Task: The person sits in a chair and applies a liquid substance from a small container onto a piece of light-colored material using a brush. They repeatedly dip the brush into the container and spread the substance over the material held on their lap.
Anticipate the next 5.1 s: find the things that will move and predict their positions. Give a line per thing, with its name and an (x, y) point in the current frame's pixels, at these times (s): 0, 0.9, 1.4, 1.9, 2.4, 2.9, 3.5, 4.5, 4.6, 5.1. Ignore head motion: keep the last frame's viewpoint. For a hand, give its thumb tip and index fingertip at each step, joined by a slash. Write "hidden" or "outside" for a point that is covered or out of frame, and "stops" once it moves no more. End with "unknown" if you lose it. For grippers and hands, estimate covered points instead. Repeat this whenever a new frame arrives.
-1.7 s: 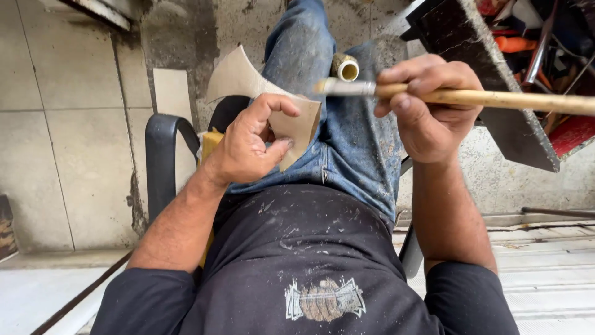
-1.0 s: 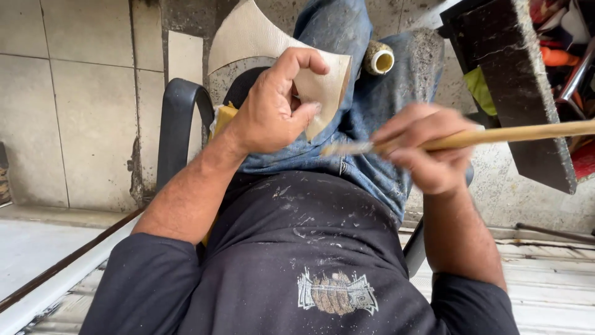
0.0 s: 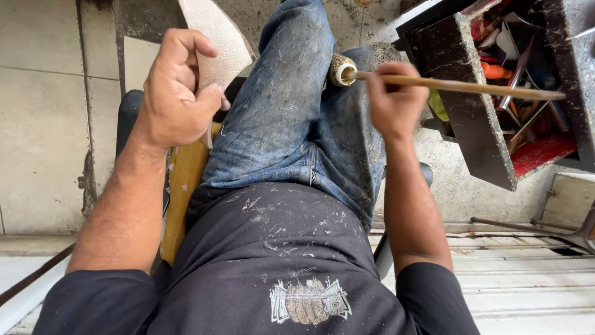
long wooden-handled brush: (456, 86) (459, 125) (466, 104) (441, 60) (412, 85) (439, 46) (435, 26) (412, 124) (423, 111) (434, 81)
cream curved material piece: (221, 51) (292, 131) (294, 114) (294, 77) stops
left hand: (213, 88)/(209, 55) (275, 139)/(300, 121) (274, 120)/(292, 110) (287, 93)/(289, 81) stops
right hand: (370, 72)/(378, 71) (386, 127)/(406, 126) (399, 81)/(416, 83) (348, 48)/(360, 51) (333, 88)/(341, 94) (361, 31)/(374, 41) (351, 26)/(362, 33) (317, 115)/(320, 120) (332, 92)/(337, 97) (337, 64)/(344, 67)

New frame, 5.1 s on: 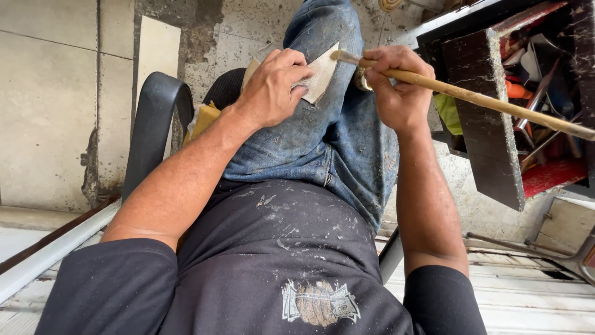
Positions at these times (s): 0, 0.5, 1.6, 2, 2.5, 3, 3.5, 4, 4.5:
long wooden-handled brush: (465, 95) (464, 73) (482, 22) (468, 90) (458, 119) (411, 162) (466, 92) (419, 93) outside
cream curved material piece: (317, 74) (317, 76) (316, 74) (317, 74) (317, 73) (317, 75) (319, 71) (431, 69) outside
left hand: (306, 90)/(312, 74) (305, 90)/(310, 74) (303, 91)/(310, 73) (303, 90)/(309, 78) (300, 87)/(308, 75) (300, 88)/(308, 75) (292, 90)/(308, 72) (377, 135)/(421, 79) (393, 149)/(429, 88)
right hand: (366, 67)/(373, 71) (364, 55)/(370, 54) (366, 26)/(383, 32) (375, 78)/(383, 81) (354, 105)/(364, 106) (329, 126)/(330, 130) (412, 26)/(410, 32) (403, 144)/(418, 106) (576, 184)/(594, 178)

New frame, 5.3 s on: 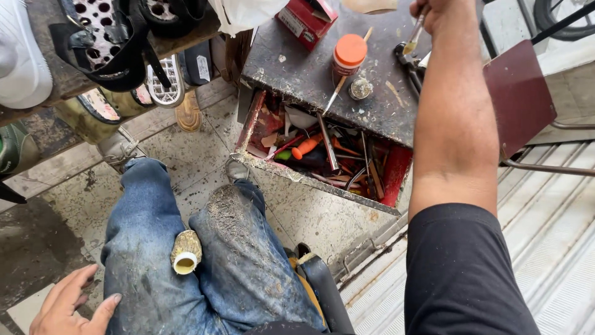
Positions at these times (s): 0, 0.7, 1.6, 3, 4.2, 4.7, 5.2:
long wooden-handled brush: (417, 30) (370, 56) (352, 330) outside (353, 181) (363, 236) (329, 198)
small glue-crusted jar: (186, 252) (186, 257) (233, 330) outside (293, 192) hidden hidden
round jar lid: (361, 88) (361, 89) (258, 309) hidden (308, 187) hidden hidden
left hand: (119, 291)/(96, 266) (191, 284)/(183, 245) outside/(234, 320) outside/(228, 307) (291, 193)/(296, 167) unknown
right hand: outside (350, 103)/(362, 85) outside/(249, 311) outside (322, 198)/(315, 190) (297, 236)/(302, 229) (255, 203)/(262, 201)

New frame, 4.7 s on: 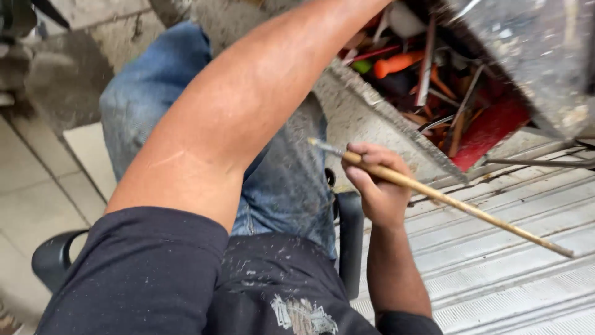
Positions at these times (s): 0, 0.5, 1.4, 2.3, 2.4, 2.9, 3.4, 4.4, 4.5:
long wooden-handled brush: (437, 195) (411, 136) (405, 214) (357, 226) (351, 240) (423, 202) (419, 124) (344, 245) (347, 260)
right hand: (355, 167)/(364, 161) (317, 111)/(327, 112) (312, 183)/(317, 191) (314, 167)/(310, 183) (318, 186)/(312, 202) (325, 164)/(334, 168) (332, 97)/(348, 110) (305, 193)/(308, 203) (306, 207)/(308, 216)

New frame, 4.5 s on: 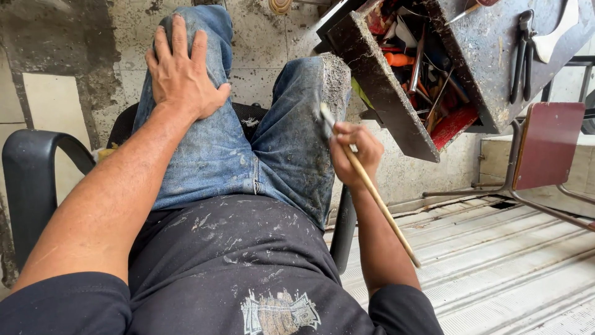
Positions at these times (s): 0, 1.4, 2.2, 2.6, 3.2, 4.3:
long wooden-handled brush: (369, 184) (437, 85) (441, 77) (481, 88) (506, 35) (492, 53)
black metal pincers: (522, 55) (522, 55) (522, 55) (522, 55) (522, 55) (535, 51)
right hand: (336, 137)/(340, 141) (381, 68)/(384, 74) (361, 69)/(369, 73) (416, 117)/(425, 112) (487, 69)/(497, 61) (536, 79)/(554, 81)

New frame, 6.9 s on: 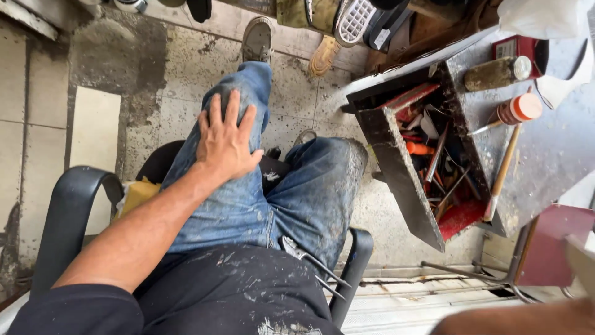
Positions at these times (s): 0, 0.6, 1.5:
curved material piece, white with a dark side: hidden (510, 329) (553, 155)
left hand: (261, 156)/(252, 107) (247, 192)/(243, 142) (336, 111)/(347, 58)
right hand: (575, 240)/(585, 236) outside/(536, 330) (548, 174)/(551, 172)

